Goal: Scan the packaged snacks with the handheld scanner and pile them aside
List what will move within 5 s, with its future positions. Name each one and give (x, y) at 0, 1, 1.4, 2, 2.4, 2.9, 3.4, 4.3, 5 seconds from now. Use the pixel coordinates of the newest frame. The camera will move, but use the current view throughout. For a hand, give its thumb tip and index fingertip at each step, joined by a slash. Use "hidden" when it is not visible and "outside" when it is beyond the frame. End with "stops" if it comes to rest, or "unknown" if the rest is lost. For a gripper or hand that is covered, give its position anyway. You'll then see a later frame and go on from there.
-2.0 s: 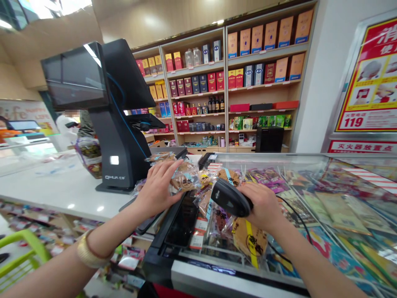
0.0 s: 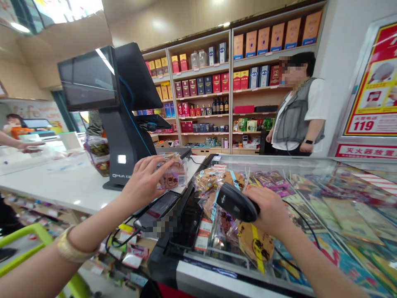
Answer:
black handheld barcode scanner: (237, 203) (240, 198) (241, 198) (240, 200) (239, 200) (238, 202) (238, 199) (249, 191) (244, 196)
clear-wrapped cookie with purple stripe: (172, 174) (203, 169) (208, 175) (208, 175) (208, 175) (208, 175) hidden hidden hidden
clear-wrapped cookie with blue stripe: hidden (153, 187) (153, 187) (156, 185) (158, 186) (169, 180) (201, 180) (206, 170) (207, 172)
left hand: (166, 184)/(175, 163) (204, 178)/(196, 165) (204, 178)/(199, 164) (162, 190)/(149, 177) (162, 193)/(150, 174) (167, 191)/(161, 169) (194, 193)/(194, 172) (201, 175)/(193, 159) (157, 196)/(150, 176)
right hand: (245, 207)/(240, 199) (248, 204)/(242, 196) (249, 204)/(243, 196) (248, 206)/(242, 197) (247, 206)/(241, 197) (245, 207)/(240, 200) (243, 206)/(240, 199) (253, 198)/(249, 190) (249, 202)/(245, 195)

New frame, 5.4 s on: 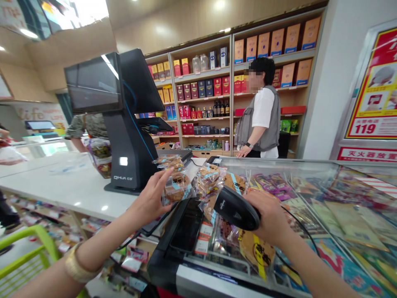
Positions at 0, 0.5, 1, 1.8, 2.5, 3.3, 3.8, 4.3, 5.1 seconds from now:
black handheld barcode scanner: (236, 209) (229, 214) (248, 196) (249, 197) (250, 197) (240, 203) (264, 184) stops
clear-wrapped cookie with blue stripe: (177, 187) (200, 195) (203, 167) (208, 172) (208, 172) hidden hidden hidden hidden
clear-wrapped cookie with blue stripe: (169, 162) (169, 162) (169, 162) (168, 162) (165, 161) (199, 186) (222, 188) (243, 198) (247, 203)
left hand: (170, 199)/(173, 169) (189, 210)/(196, 178) (204, 173)/(191, 150) (158, 159)/(154, 164) (155, 161)/(153, 164) (190, 182)/(184, 179) (206, 182)/(200, 177) (242, 200)/(240, 179) (191, 176)/(190, 166)
right hand: (243, 213)/(239, 205) (237, 219)/(232, 210) (251, 202)/(250, 194) (254, 203)/(251, 194) (254, 203)/(251, 193) (245, 208)/(242, 201) (260, 192)/(263, 189) (264, 192)/(265, 188) (265, 194)/(265, 192)

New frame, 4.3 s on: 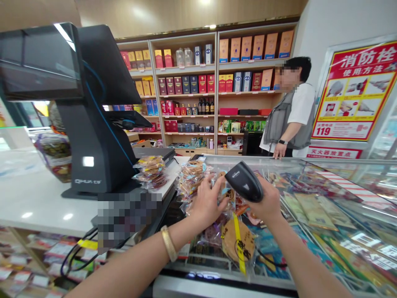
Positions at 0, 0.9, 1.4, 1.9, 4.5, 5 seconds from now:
black handheld barcode scanner: (244, 182) (242, 183) (240, 187) (236, 188) (239, 186) (231, 192)
clear-wrapped cookie with yellow stripe: (150, 163) (150, 163) (151, 165) hidden (212, 178) (212, 178)
left hand: (224, 199)/(223, 178) (172, 177)/(171, 166) (146, 162)/(139, 166) unknown
right hand: (245, 190)/(246, 187) (246, 192)/(246, 190) (246, 195)/(243, 192) (241, 194)/(239, 189) (246, 193)/(241, 187) (236, 198)/(234, 190)

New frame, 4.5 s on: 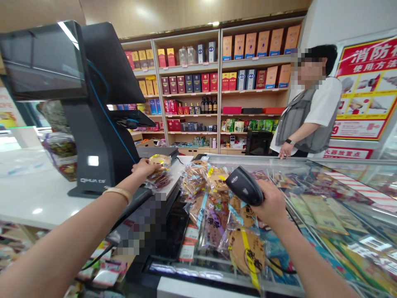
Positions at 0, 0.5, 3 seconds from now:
black handheld barcode scanner: (244, 186) (236, 193) (245, 186)
clear-wrapped cookie with yellow stripe: hidden (173, 150) (219, 176)
right hand: (251, 194)/(247, 187) (242, 199)/(240, 191) (250, 194)/(247, 188)

